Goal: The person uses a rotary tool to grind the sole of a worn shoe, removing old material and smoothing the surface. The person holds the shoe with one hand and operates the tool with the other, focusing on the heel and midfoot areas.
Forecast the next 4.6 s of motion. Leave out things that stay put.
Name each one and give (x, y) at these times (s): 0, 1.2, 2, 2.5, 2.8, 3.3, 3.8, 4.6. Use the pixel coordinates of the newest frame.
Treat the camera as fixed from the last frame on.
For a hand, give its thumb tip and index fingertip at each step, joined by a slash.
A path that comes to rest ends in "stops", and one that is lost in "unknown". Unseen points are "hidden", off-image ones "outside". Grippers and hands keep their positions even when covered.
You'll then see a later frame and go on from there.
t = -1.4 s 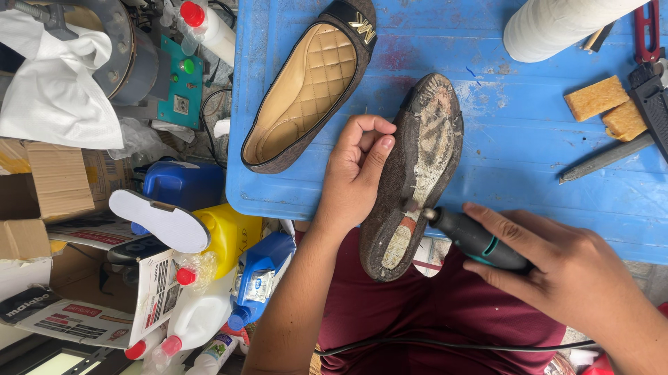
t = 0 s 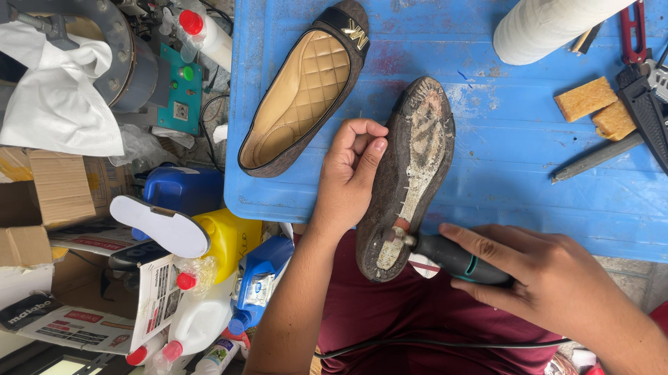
brown flat shoe with worn, stripped sole: (412, 177) (413, 175) (411, 174) (411, 174) (412, 174) (411, 174) (405, 164) (407, 164)
teal and black rotary tool: (470, 264) (481, 246) (480, 242) (488, 226) (489, 225) (484, 228) (488, 230) (473, 243)
left hand: (382, 141)/(384, 133) (382, 141)/(383, 132) (382, 140)/(382, 131) (383, 138)/(385, 130) (384, 139)/(385, 132) (382, 138)/(384, 130) (371, 129)/(372, 119) (382, 134)/(377, 118)
right hand: (461, 290)/(442, 226) (474, 271)/(457, 212) (470, 268)/(460, 206) (472, 252)/(469, 191) (475, 251)/(469, 189) (474, 254)/(464, 193) (475, 254)/(470, 192) (468, 267)/(446, 212)

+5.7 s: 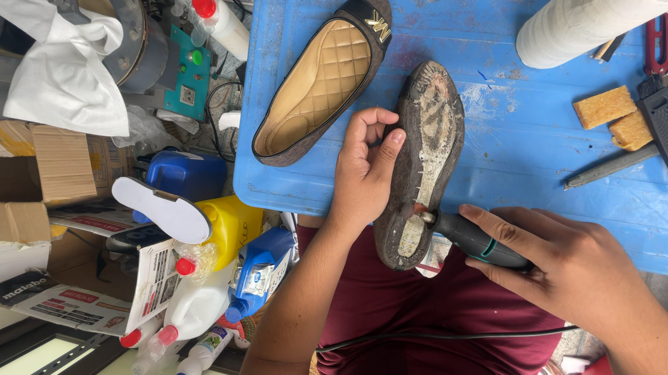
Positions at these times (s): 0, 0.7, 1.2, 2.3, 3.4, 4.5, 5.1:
brown flat shoe with worn, stripped sole: (424, 167) (424, 166) (388, 170) (389, 133) (398, 131) (422, 113) (422, 114)
teal and black rotary tool: (487, 245) (517, 230) (524, 236) (530, 212) (571, 206) (518, 170) (514, 168)
left hand: (401, 135)/(395, 119) (402, 134)/(395, 116) (399, 147)/(367, 89) (407, 137)/(391, 84) (411, 181)/(401, 142) (396, 178)/(368, 126) (395, 182)/(369, 131)
right hand: (482, 268)/(466, 208) (500, 264)/(505, 195) (543, 256)/(492, 200) (545, 223)/(504, 174) (593, 224)/(542, 169) (494, 198)/(505, 131) (493, 196)/(504, 133)

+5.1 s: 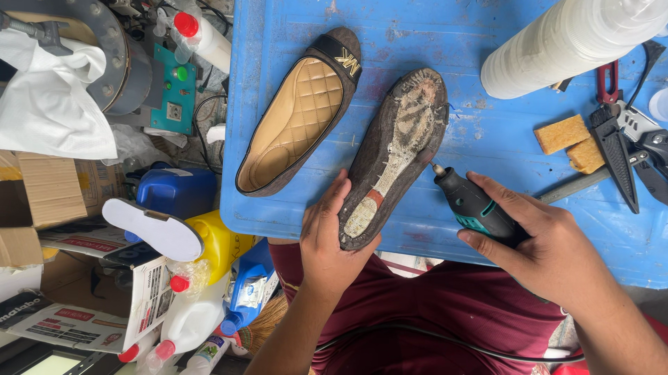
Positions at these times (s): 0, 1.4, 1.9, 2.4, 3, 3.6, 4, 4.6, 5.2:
teal and black rotary tool: (485, 214) (465, 231) (458, 244) (471, 227) (468, 228) (463, 234) (460, 236) (465, 232) (464, 229)
right hand: (466, 240)/(475, 178) (449, 260)/(450, 198) (446, 275)/(440, 210) (455, 252)/(458, 192) (453, 253)/(454, 191) (449, 262)/(446, 198) (451, 266)/(446, 201) (455, 260)/(451, 198) (452, 258)/(451, 195)

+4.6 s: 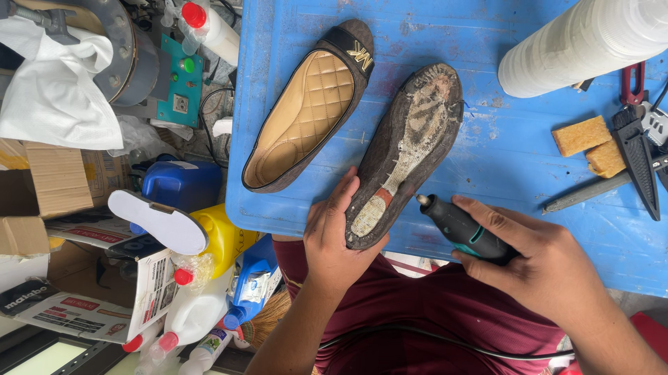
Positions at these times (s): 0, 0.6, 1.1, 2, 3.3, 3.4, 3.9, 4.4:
teal and black rotary tool: (476, 234) (475, 232) (470, 240) (483, 227) (491, 219) (491, 217) (489, 222) (483, 226)
right hand: (465, 263)/(463, 200) (462, 261)/(462, 197) (458, 268)/(456, 203) (466, 252)/(475, 192) (470, 243)/(487, 183) (471, 241)/(489, 181) (470, 245)/(485, 186) (464, 249)/(478, 187)

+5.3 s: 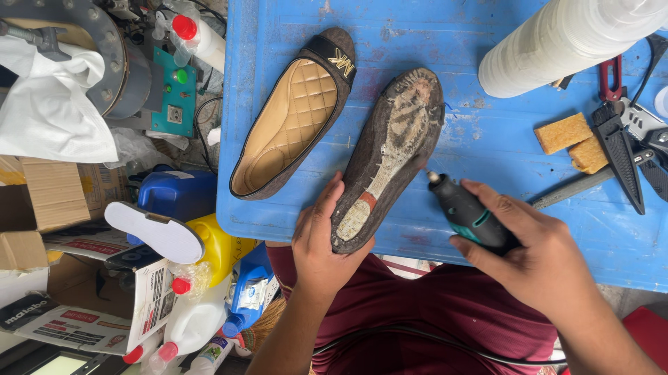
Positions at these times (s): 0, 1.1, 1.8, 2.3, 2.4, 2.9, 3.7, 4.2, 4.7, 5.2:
teal and black rotary tool: (477, 222) (492, 211) (488, 215) (481, 217) (481, 217) (481, 218) (492, 216) (481, 223) (469, 231) (466, 230)
left hand: (369, 223)/(338, 182) (357, 219)/(336, 171) stops
right hand: (460, 246)/(472, 185) (470, 234)/(484, 172) (468, 239)/(479, 177) (466, 243)/(475, 181) (461, 242)/(473, 179) (463, 242)/(475, 180) (473, 240)/(489, 180) (462, 246)/(474, 183) (452, 254)/(465, 193) (447, 255)/(463, 194)

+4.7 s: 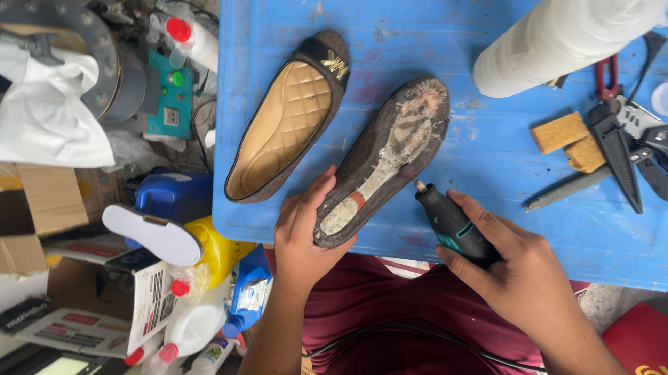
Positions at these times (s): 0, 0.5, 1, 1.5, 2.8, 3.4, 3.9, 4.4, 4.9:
teal and black rotary tool: (461, 231) (458, 230) (450, 238) (433, 249) (430, 251) (430, 253) (439, 244) (425, 259) (441, 243)
left hand: (351, 220)/(330, 176) (354, 221)/(326, 175) (367, 215)/(332, 172) stops
right hand: (445, 255)/(457, 193) (440, 255)/(454, 194) (432, 260)/(444, 197) (418, 272)/(427, 210) (415, 273)/(424, 210) (415, 274)/(424, 212) (423, 267)/(434, 207) (415, 285)/(419, 220) (424, 265)/(434, 204)

